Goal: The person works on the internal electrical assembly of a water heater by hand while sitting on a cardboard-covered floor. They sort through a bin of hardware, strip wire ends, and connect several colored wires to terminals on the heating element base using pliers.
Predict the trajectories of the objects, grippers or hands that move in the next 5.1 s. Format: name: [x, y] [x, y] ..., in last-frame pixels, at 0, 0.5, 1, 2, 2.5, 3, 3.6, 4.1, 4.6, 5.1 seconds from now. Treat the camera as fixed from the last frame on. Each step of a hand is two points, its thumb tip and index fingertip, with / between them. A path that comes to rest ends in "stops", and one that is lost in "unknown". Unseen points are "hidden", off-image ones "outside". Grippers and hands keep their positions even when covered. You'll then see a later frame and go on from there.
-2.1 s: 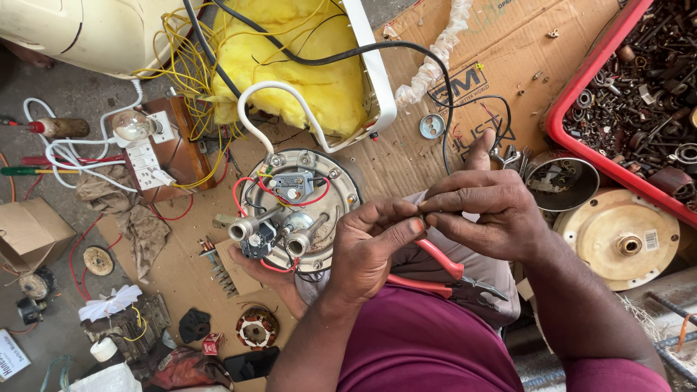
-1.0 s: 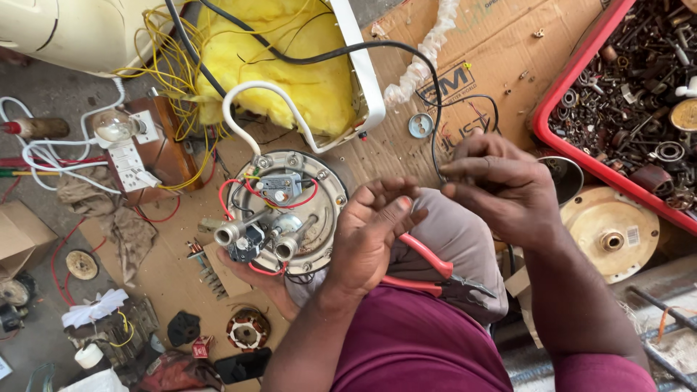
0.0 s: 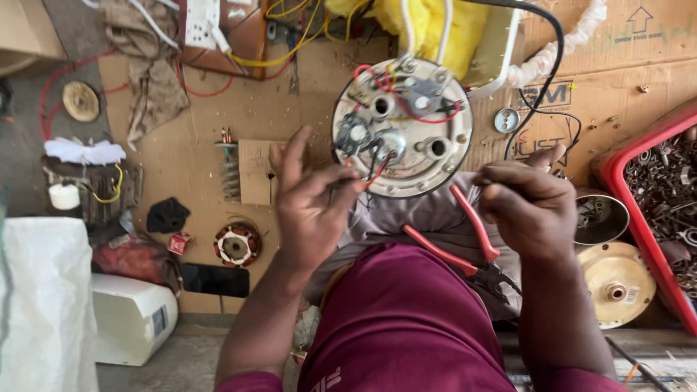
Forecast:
round water heater element assembly with wires: [401, 128] [390, 118] [393, 114] [398, 110] [401, 113] [399, 109] [402, 107] [403, 103] [402, 110] [409, 109]
small metal nut: [512, 175] [448, 164] [381, 153] hidden hidden hidden hidden hidden hidden hidden
left hand: [362, 184]/[355, 166] [375, 170]/[373, 150] [374, 166]/[372, 150] [375, 167]/[374, 153] [374, 170]/[372, 157] [375, 168]/[373, 156] [377, 164]/[374, 153] [378, 166]/[375, 152] [375, 166]/[372, 157] [380, 168]/[377, 154]
right hand: [498, 189]/[493, 173] [394, 168]/[399, 159] [388, 161]/[385, 152] [378, 156]/[388, 148] [390, 153]/[401, 154] [383, 149]/[395, 150] [391, 150]/[407, 147] [387, 146]/[398, 144] [386, 149]/[399, 148] [389, 155]/[401, 152]

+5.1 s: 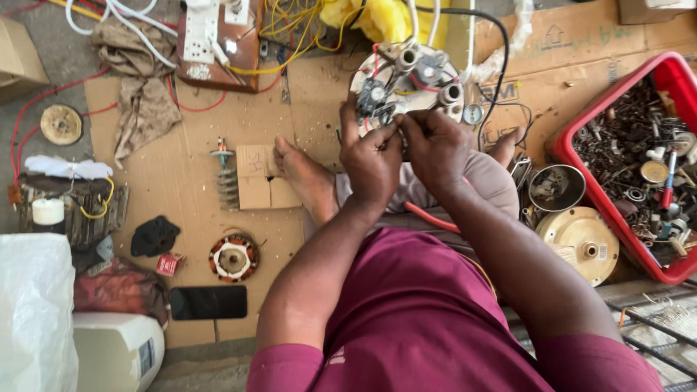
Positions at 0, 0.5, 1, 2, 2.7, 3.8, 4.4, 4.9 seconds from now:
right hand: [400, 123]/[407, 123] [404, 120]/[411, 118] [411, 126]/[409, 110] [463, 120]/[465, 108] [457, 108]/[461, 98] [403, 116]/[403, 108] [402, 115]/[403, 111] [414, 120]/[405, 108]

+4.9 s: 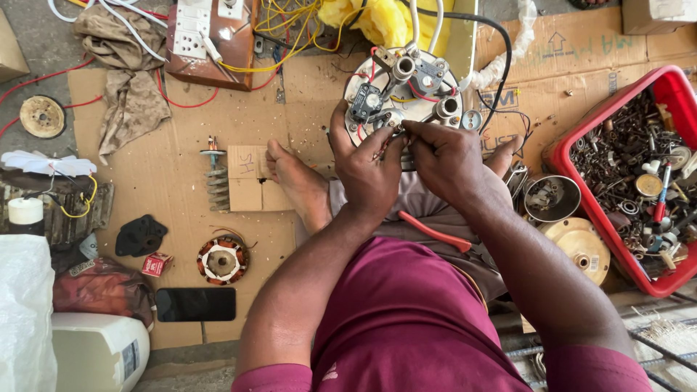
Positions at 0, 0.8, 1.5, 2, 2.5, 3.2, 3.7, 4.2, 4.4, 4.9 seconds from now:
round water heater element assembly with wires: [402, 102] [403, 106] [412, 100] [413, 106] [414, 109] [419, 106] [418, 107] [415, 111] stops
left hand: [401, 140]/[393, 124] [397, 139]/[393, 129] [409, 135]/[400, 135] [412, 142]/[399, 142] [409, 140]/[397, 144] [422, 150]/[396, 152] [417, 145]/[399, 149] [419, 148]/[401, 125] [415, 146]/[401, 125] [411, 143]/[394, 147]
right hand: [417, 136]/[408, 122] [409, 137]/[403, 123] [399, 131]/[407, 140] [400, 140]/[407, 141] [403, 140]/[408, 140] [399, 143]/[405, 139] [397, 138]/[403, 135] [388, 151]/[392, 147] [384, 143]/[388, 142] [400, 146]/[403, 144]

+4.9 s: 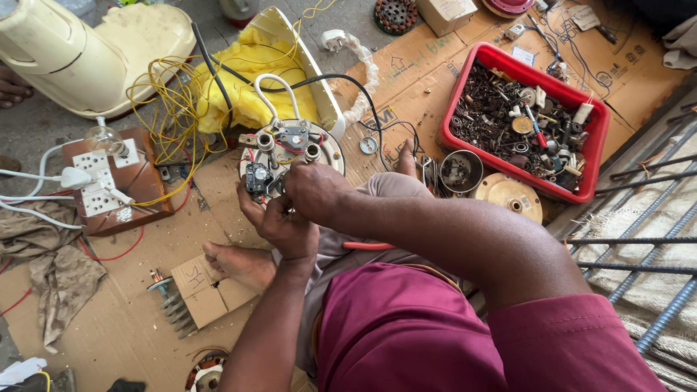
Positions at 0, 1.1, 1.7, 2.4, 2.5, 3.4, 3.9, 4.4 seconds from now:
right hand: [300, 195]/[303, 192] [289, 196]/[295, 194] [294, 196]/[299, 194] [295, 195]/[302, 185] [295, 197]/[302, 186] [285, 177]/[306, 190] stops

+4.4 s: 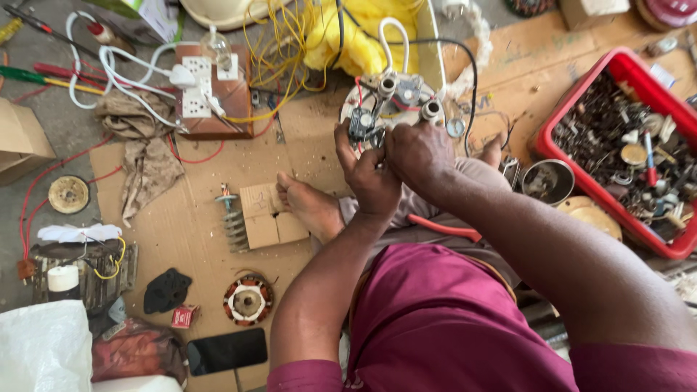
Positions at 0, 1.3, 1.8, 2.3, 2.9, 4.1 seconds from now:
right hand: [390, 133]/[404, 149] [410, 137]/[406, 125] [399, 136]/[395, 126] [401, 142]/[397, 124] [400, 146]/[410, 141] [415, 154]/[418, 145]

